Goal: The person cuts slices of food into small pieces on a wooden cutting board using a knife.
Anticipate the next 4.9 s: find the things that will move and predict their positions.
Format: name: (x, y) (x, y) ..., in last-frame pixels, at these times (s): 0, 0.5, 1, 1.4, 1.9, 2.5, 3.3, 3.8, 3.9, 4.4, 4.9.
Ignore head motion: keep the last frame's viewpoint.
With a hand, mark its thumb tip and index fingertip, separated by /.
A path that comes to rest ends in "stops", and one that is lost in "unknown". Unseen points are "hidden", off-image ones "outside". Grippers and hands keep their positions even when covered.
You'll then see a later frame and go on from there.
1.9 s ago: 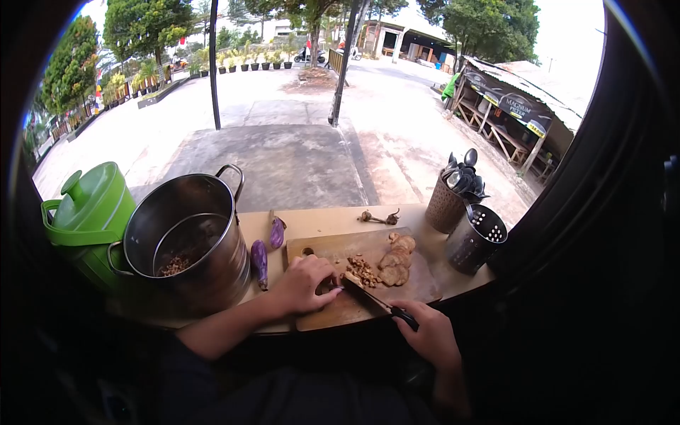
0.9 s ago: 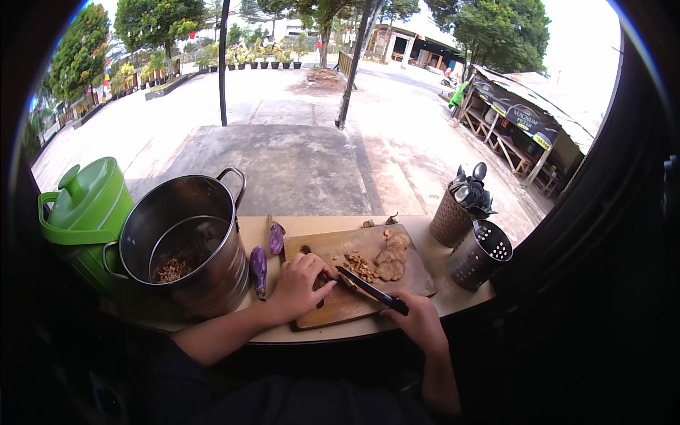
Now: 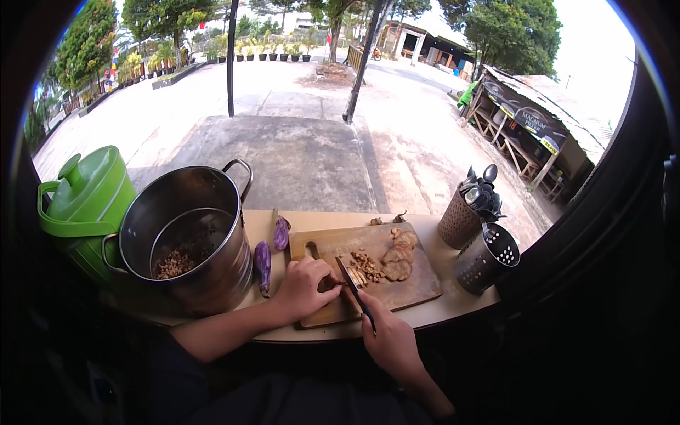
black-handled knife: (357, 294) (346, 284) (355, 294) (351, 284) (350, 290) (347, 288) (346, 289) (339, 281) (345, 288) stops
right hand: (363, 320)/(363, 291) (353, 302)/(352, 279) (362, 317)/(362, 292) (358, 310)/(356, 286) (357, 318)/(356, 294) (355, 312)/(353, 290) (353, 314)/(351, 287) (347, 306)/(346, 284) (351, 312)/(349, 290) (349, 306)/(347, 283) (349, 308)/(349, 283)

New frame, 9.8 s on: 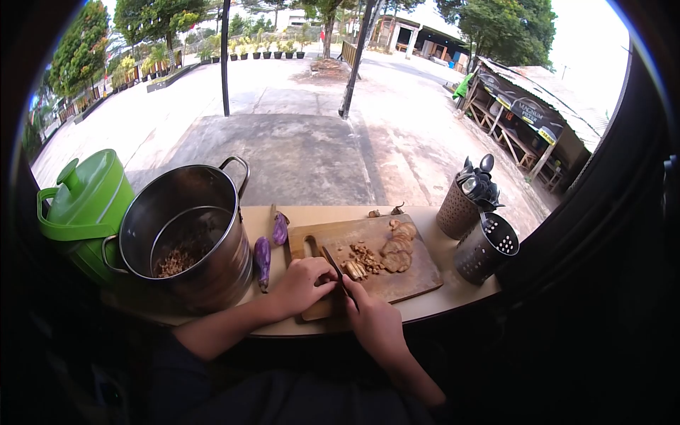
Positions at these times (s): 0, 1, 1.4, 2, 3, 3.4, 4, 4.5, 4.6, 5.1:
black-handled knife: (340, 278) (369, 288) (375, 285) (410, 270) (394, 300) (385, 295) (381, 310) (365, 293) (364, 293) (373, 307)
brown food slice: (328, 278) (346, 272) (347, 270) (353, 271) (345, 278) (342, 273) (341, 282) stops
left hand: (333, 285)/(330, 277) (350, 296)/(366, 282) (345, 276)/(348, 252) (345, 279)/(351, 272) (343, 264)/(344, 251) (347, 275)/(346, 262) (347, 289)/(340, 280) stops
right hand: (347, 301)/(345, 278) (371, 302)/(382, 291) (383, 300)/(395, 290) (407, 291)/(419, 285) (404, 321)/(411, 306) (391, 313)/(394, 295) (392, 330)/(389, 311) (374, 313)/(371, 294) (373, 314)/(370, 295) (382, 327)/(380, 310)

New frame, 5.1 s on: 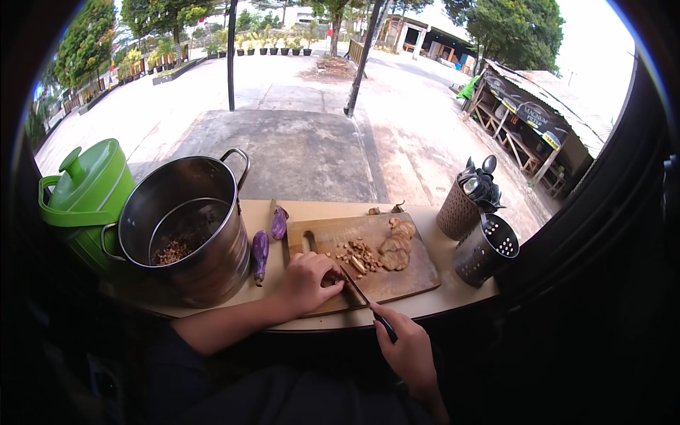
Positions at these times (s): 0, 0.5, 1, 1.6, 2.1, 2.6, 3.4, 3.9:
black-handled knife: (369, 304) (359, 289) (360, 294) (364, 303) (357, 294) (359, 300) (352, 289) (346, 285)
right hand: (377, 325)/(375, 307) (367, 310)/(365, 290) (369, 314)/(367, 293) (371, 323)/(370, 302) (359, 306)/(357, 283) (364, 319)/(362, 296) (359, 309)/(357, 285) (353, 305)/(352, 286)

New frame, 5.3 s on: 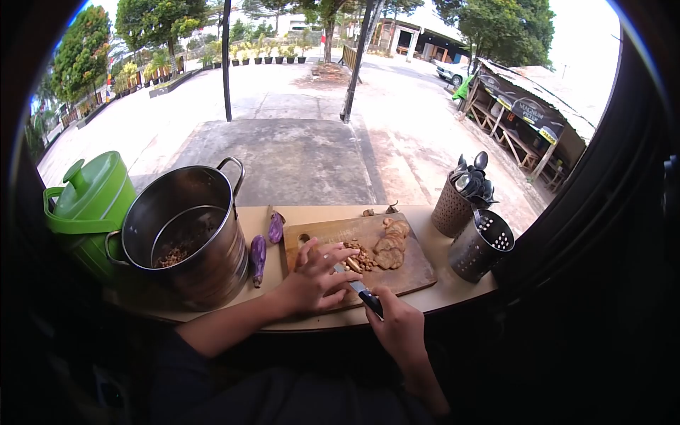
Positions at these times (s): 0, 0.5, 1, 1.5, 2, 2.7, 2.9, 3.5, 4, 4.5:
black-handled knife: (359, 288) (405, 304) (412, 312) (415, 317) (362, 315) (379, 289) (377, 293) (375, 296) (371, 303) (358, 291)
bunch of brown food strips: (353, 263) (353, 263) (350, 262) (353, 258) (346, 252) (343, 274) (342, 276) (340, 278) (337, 277) (333, 279)
left hand: (343, 293)/(360, 279) (336, 272)/(341, 257) (352, 270)/(354, 260) (356, 270)/(355, 260) (363, 260)/(360, 255) (348, 282)/(340, 268) (344, 284)/(336, 271) (343, 284)/(339, 273) (341, 284)/(340, 275) (339, 284)/(338, 279)
right hand: (367, 306)/(375, 295) (410, 322)/(422, 310) (416, 330)/(428, 315) (419, 334)/(431, 320) (376, 333)/(380, 320) (386, 307)/(392, 290) (387, 313)/(389, 295) (387, 316)/(388, 299) (380, 322)/(381, 304) (367, 313)/(366, 296)

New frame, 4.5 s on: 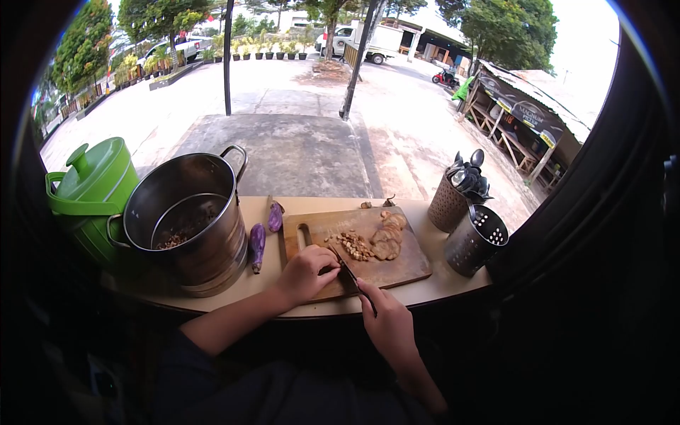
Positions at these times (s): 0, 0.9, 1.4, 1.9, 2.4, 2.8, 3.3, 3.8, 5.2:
left hand: (336, 273)/(335, 268) (336, 274)/(333, 268) (332, 274)/(329, 267) (335, 273)/(332, 262) (331, 271)/(327, 264) stops

